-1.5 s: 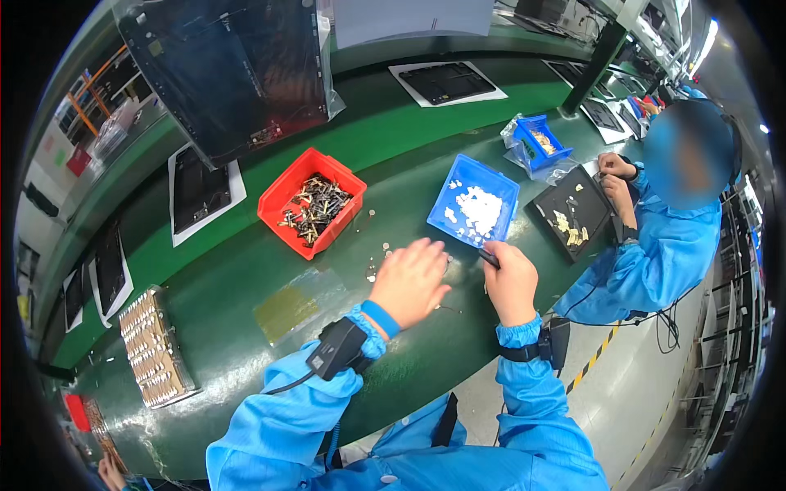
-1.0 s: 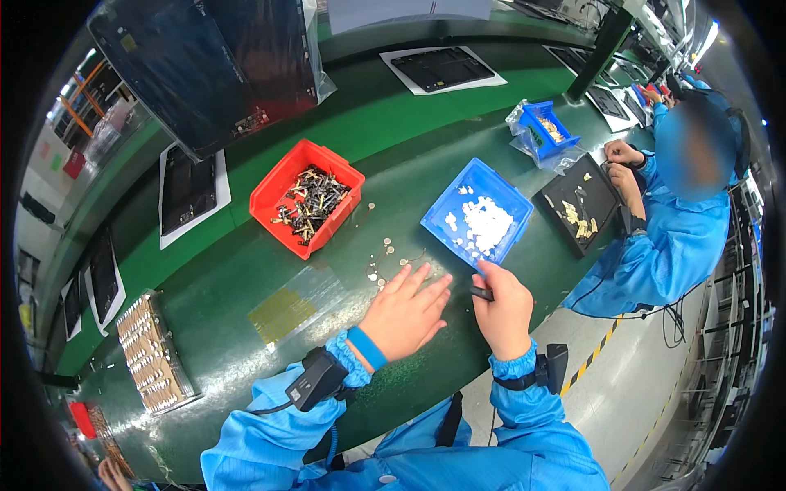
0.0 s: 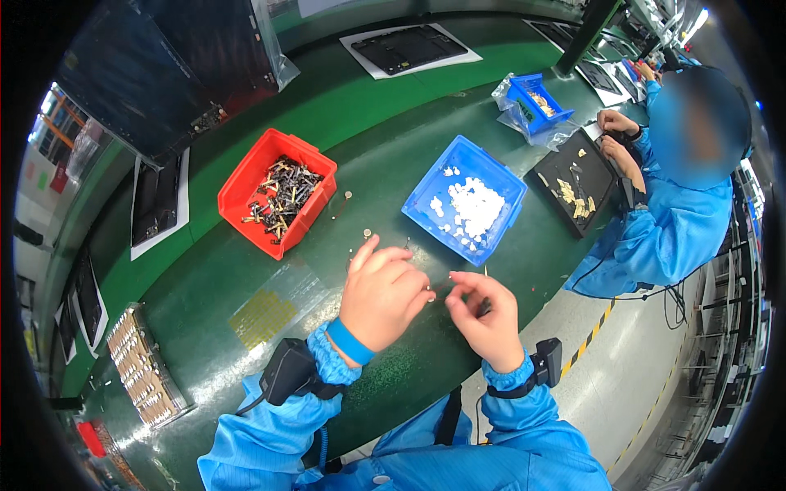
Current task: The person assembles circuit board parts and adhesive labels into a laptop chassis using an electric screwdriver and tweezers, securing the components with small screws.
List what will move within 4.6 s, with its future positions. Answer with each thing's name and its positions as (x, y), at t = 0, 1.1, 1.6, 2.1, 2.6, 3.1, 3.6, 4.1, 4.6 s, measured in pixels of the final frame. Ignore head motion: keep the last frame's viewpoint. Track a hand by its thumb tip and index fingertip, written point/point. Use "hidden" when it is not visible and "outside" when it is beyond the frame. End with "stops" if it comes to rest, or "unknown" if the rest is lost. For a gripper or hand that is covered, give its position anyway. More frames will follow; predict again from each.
black tweezers: (484, 307) (480, 325) (490, 343) (466, 338) (479, 332) (583, 406) (517, 387) (372, 425) (367, 418)
black chassis with white foam sheet: (408, 49) (408, 49) (403, 63) (381, 65) outside hidden (262, 474) (290, 434) (291, 429)
left hand: (425, 293)/(420, 287) (355, 104)/(357, 97) (349, 103)/(350, 101) (333, 88)/(329, 91) outside unknown
right hand: (450, 301)/(454, 283) (445, 310)/(451, 307) (456, 319)/(466, 312) (431, 317)/(438, 311) (448, 305)/(459, 303) (575, 370)/(585, 373) (472, 368)/(478, 361) (358, 431)/(360, 422) (361, 427)/(370, 421)

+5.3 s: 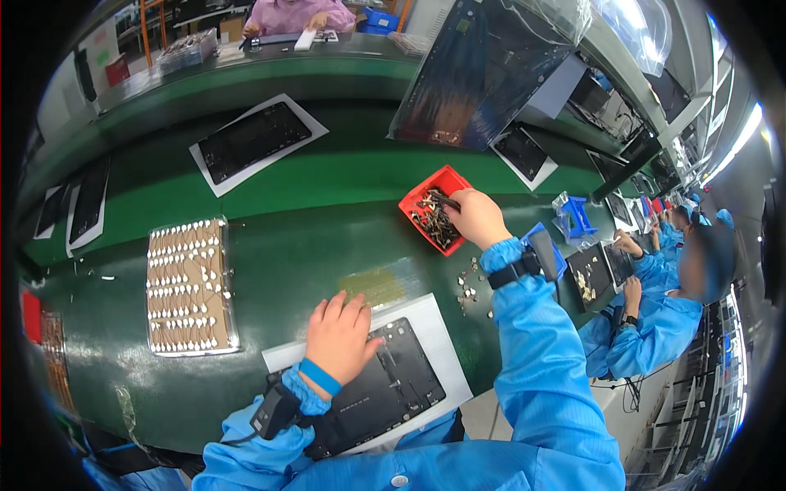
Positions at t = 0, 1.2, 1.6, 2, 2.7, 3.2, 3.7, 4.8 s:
black tweezers: (448, 203) (420, 298) (445, 331) (427, 309) (415, 305) (438, 284) (416, 301) (419, 301)
left hand: (376, 342)/(369, 308) (381, 329)/(385, 310) (405, 363)/(395, 351) (381, 344)/(375, 313) (368, 346)/(360, 319) (370, 343)/(366, 308) (373, 348)/(369, 309) (372, 349)/(369, 310)
right hand: (447, 210)/(452, 205) (403, 328)/(401, 329) (409, 354)/(405, 350) (415, 317)/(417, 315) (408, 319)/(417, 315) (410, 281)/(409, 286) (391, 306)/(398, 298) (397, 304)/(404, 299)

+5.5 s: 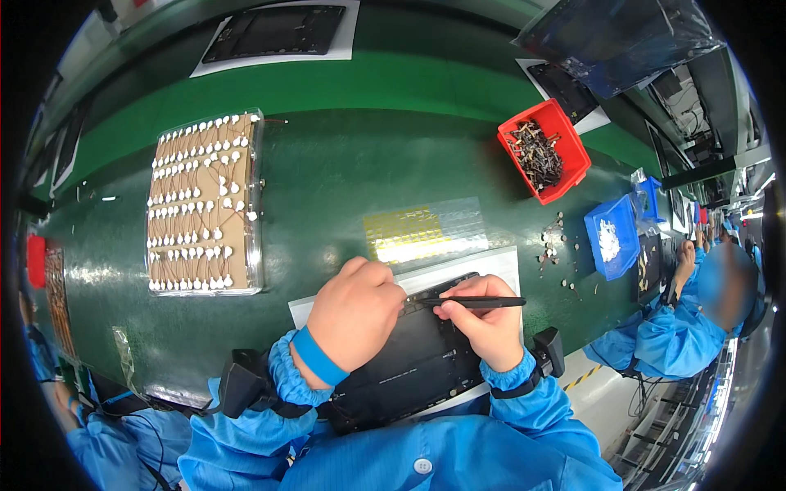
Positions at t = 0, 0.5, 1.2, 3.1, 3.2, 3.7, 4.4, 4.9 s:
black tweezers: (476, 302) (473, 302) (474, 303) (546, 293) (545, 294) (545, 293) (608, 303) (569, 293)
black chassis with white foam sheet: (562, 90) (562, 90) (562, 90) (505, 111) (503, 113) (471, 72) hidden (483, 434)
right hand: (445, 306)/(458, 298) (445, 306)/(458, 296) (441, 308)/(453, 296) (524, 286)/(544, 283) (524, 287)/(545, 285) (530, 290)/(544, 284) (600, 285)/(610, 284) (565, 291)/(567, 285)

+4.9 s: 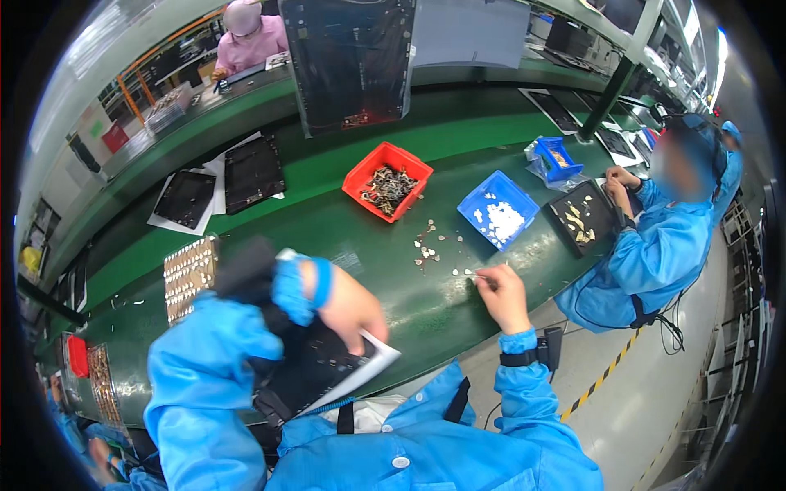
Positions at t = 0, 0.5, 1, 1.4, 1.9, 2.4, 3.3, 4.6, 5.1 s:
black tweezers: (488, 281) (489, 286) (388, 356) (392, 359) (404, 199) (390, 179) (420, 262) (384, 269) (383, 271)
black chassis with white foam sheet: (317, 366) (354, 337) (339, 343) stops
left hand: (357, 358)/(366, 350) (371, 317)/(376, 293) (334, 307)/(331, 291) (338, 310)/(335, 295) (346, 315)/(343, 299) (351, 318)/(346, 304) (349, 315)/(345, 301) (352, 321)/(347, 295) unknown
right hand: (483, 281)/(483, 275) (472, 290)/(471, 285) (395, 364)/(398, 355) (396, 366)/(403, 356) (395, 213)/(400, 204) (397, 188)/(401, 181) (399, 280)/(401, 276) (360, 279)/(367, 268) (363, 281)/(370, 273)

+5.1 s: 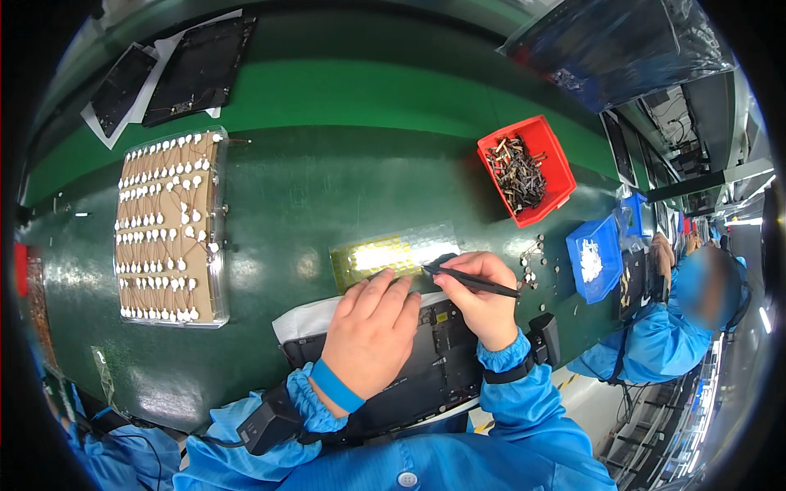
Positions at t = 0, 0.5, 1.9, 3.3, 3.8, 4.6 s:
black tweezers: (474, 281) (474, 282) (474, 321) (581, 350) (570, 337) (569, 324)
black chassis with white foam sheet: (395, 366) (395, 366) (395, 366) (353, 209) (288, 61) (232, 61)
black chassis with white foam sheet: (618, 147) (618, 147) (618, 147) (618, 147) (618, 147) (499, 105)
right hand: (438, 281)/(454, 275) (438, 282)/(452, 277) (439, 318)/(453, 316) (571, 332)/(580, 335) (562, 319)/(569, 319) (564, 307)/(560, 306)

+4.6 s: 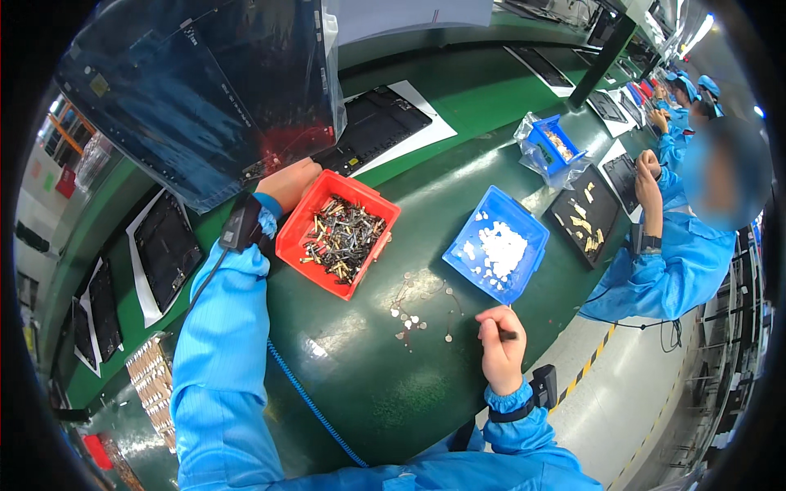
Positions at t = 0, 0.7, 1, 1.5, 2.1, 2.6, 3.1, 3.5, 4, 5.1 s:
black tweezers: (504, 335) (464, 350) (469, 345) (519, 347) (455, 415) (397, 463) (392, 442) (356, 356) (359, 370) (365, 415)
black chassis with white foam sheet: (371, 129) (336, 150) (283, 170) (119, 422) (350, 459) (336, 459) stops
left hand: (315, 184)/(314, 183) (250, 165)/(257, 158) (195, 165)/(184, 167) unknown
right hand: (486, 321)/(483, 322) (464, 345)/(452, 335) (463, 349)/(461, 342) (479, 358)/(484, 347) (427, 432)/(426, 427) (398, 468)/(397, 462) (382, 451)/(386, 445) (339, 366)/(334, 355) (340, 379)/(342, 370) (349, 420)/(357, 412)

